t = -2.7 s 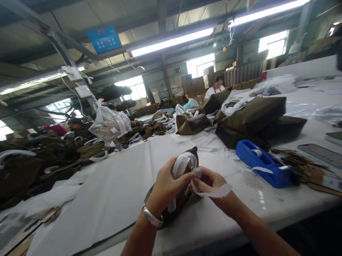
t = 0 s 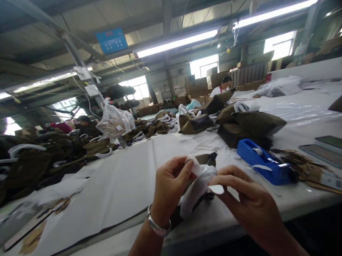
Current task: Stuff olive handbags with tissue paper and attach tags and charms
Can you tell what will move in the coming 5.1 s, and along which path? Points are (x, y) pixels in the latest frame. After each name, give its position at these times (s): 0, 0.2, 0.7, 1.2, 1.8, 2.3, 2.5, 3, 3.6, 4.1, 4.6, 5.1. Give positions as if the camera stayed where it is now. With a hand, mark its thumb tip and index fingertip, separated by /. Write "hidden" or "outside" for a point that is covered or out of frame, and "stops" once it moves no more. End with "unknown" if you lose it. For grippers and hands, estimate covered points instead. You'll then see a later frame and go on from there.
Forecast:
olive handbag: (195, 193) (196, 196) (197, 195) (197, 195) (197, 195) (197, 195) (195, 188) (218, 197) (204, 185) (202, 180) stops
white serrated paper strip: (203, 175) (200, 172) (201, 173) (200, 167) (195, 163) (187, 162) (197, 181) (210, 147) (220, 156) stops
left hand: (195, 162)/(196, 162) (196, 164)/(197, 163) (199, 171)/(201, 164) (197, 167)/(195, 160) (195, 161)/(196, 161) (175, 147)/(175, 147) (177, 157)/(185, 153) (195, 154)/(201, 142) (230, 190)/(243, 190) (226, 182)/(233, 181) (238, 192)/(242, 198) (241, 193)/(242, 201)
right hand: (211, 189)/(207, 184) (204, 175)/(201, 175) (201, 170)/(207, 187) (198, 171)/(201, 184) (199, 164)/(198, 159) (206, 172)/(198, 167) (201, 168)/(197, 154) (208, 147)/(208, 155) (245, 158)/(242, 156) (245, 170)/(239, 168) (276, 181)/(269, 179) (251, 197)/(241, 189)

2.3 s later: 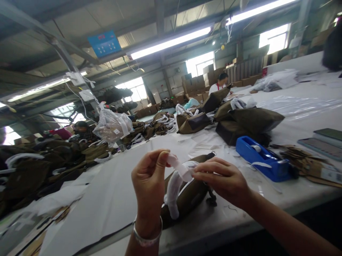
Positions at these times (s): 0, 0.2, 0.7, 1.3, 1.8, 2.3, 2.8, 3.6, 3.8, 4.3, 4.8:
olive handbag: (188, 193) (190, 194) (214, 202) (201, 188) (199, 183) (199, 185) (201, 183) (197, 187) stops
white serrated paper strip: (181, 168) (191, 187) (204, 150) (214, 159) stops
left hand: (166, 153)/(167, 152) (169, 163)/(178, 157) (190, 157)/(195, 144) (227, 191)/(241, 191) (223, 184)/(231, 182) (235, 194)/(241, 199) (239, 195)/(241, 202) (227, 182)/(222, 174) (228, 181)/(222, 174) (227, 182)/(222, 174) (223, 178)/(221, 174)
right hand: (201, 175)/(192, 171) (197, 171)/(192, 156) (204, 148)/(204, 157) (243, 156)/(240, 154) (243, 169)/(238, 167) (274, 181)/(267, 179) (249, 199)/(239, 191) (245, 191)/(240, 192) (254, 181)/(248, 179) (250, 175)/(243, 174) (245, 178)/(236, 174)

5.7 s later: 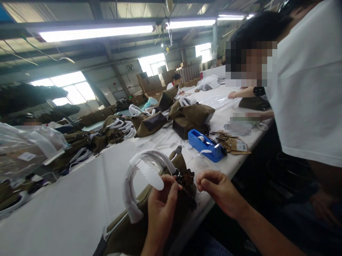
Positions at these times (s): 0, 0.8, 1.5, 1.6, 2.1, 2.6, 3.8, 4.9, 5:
olive handbag: (144, 210) (144, 213) (142, 210) (142, 210) (142, 214) (147, 221) (153, 199) (134, 234) (134, 235)
leopard-print charm: (185, 181) (186, 184) (184, 182) (184, 182) (183, 185) (188, 183) (165, 186) (170, 191) (170, 189)
white tissue paper sheet: hidden hidden hidden hidden hidden hidden (188, 156) (200, 222) (195, 214)
left hand: (176, 184)/(175, 181) (183, 188)/(186, 187) (185, 188)/(185, 180) (185, 188)/(185, 180) (184, 188)/(186, 184) (187, 194)/(186, 202) (166, 184)/(167, 189) (167, 186)/(175, 195) (170, 188)/(177, 197)
right hand: (199, 181)/(198, 181) (192, 181)/(192, 180) (189, 184)/(188, 184) (190, 184)/(189, 184) (187, 186)/(185, 188) (190, 181)/(189, 173) (181, 152)/(183, 149) (181, 188)/(185, 194) (179, 184)/(180, 192)

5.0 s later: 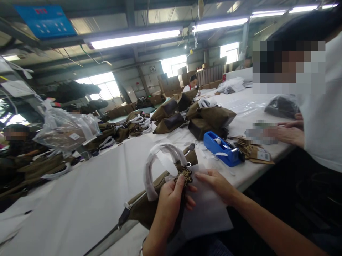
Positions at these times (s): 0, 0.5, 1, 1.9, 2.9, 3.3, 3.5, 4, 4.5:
leopard-print charm: (186, 176) (189, 180) (190, 178) (192, 180) (190, 181) hidden hidden hidden hidden
white tissue paper sheet: (206, 203) (195, 198) (197, 205) (200, 205) (194, 209) (196, 219) (193, 222) (188, 194) (179, 206)
left hand: (187, 174)/(191, 184) (195, 181)/(206, 193) (182, 192)/(182, 187) (195, 183)/(191, 175) (190, 181)/(193, 182) (188, 186)/(190, 185) (188, 187)/(182, 179) (181, 188)/(180, 176) (200, 190)/(181, 174)
right hand: (194, 174)/(194, 182) (190, 171)/(192, 182) (189, 172)/(184, 174) (201, 190)/(195, 187) (193, 194)/(194, 188) (190, 181)/(193, 188) (189, 182)/(195, 192) (186, 183)/(191, 192) (186, 183)/(185, 186)

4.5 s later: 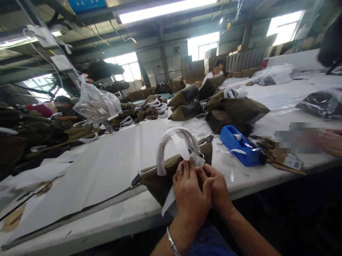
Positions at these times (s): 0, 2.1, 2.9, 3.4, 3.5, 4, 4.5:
olive handbag: (171, 174) (171, 167) (169, 169) (167, 172) (167, 172) (170, 169) (172, 168)
white tissue paper sheet: (184, 185) (190, 184) (189, 191) (188, 192) (189, 192) (189, 190) (188, 189)
left hand: (207, 177)/(191, 159) (198, 170)/(195, 171) (198, 173)/(196, 172) (198, 174)/(197, 170) (198, 175)/(197, 171) (198, 172)/(196, 172) (196, 168)/(196, 168)
right hand: (194, 167)/(192, 170) (258, 143)/(257, 146) (236, 160)/(239, 165) (194, 162)/(200, 169) (195, 163)/(202, 171) (202, 164)/(208, 178) (208, 167)/(202, 163)

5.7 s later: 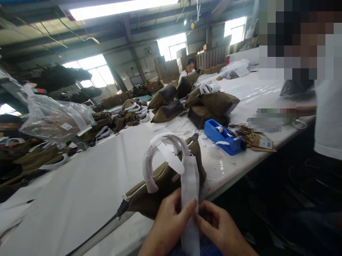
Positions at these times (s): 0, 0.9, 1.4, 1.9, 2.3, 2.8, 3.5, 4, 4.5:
olive handbag: (165, 185) (162, 180) (162, 178) (160, 182) (163, 185) (162, 183) (164, 180) (161, 187) (168, 190)
white tissue paper sheet: (190, 199) (180, 190) (179, 191) (178, 189) (180, 192) (180, 195) (179, 195) (177, 200) (183, 209)
left hand: (194, 196)/(195, 197) (183, 197)/(181, 195) (184, 196)/(181, 194) (182, 197)/(180, 193) (183, 199)/(181, 193) (184, 208)/(181, 192) (183, 204)/(172, 175) (175, 212)/(166, 187) (157, 218)/(155, 208)
right hand: (191, 219)/(191, 220) (232, 131)/(232, 134) (239, 144)/(242, 146) (239, 145)/(241, 149) (199, 195)/(200, 199) (182, 198)/(193, 204) (183, 202)/(187, 174) (177, 197)/(174, 187) (198, 170)/(197, 161)

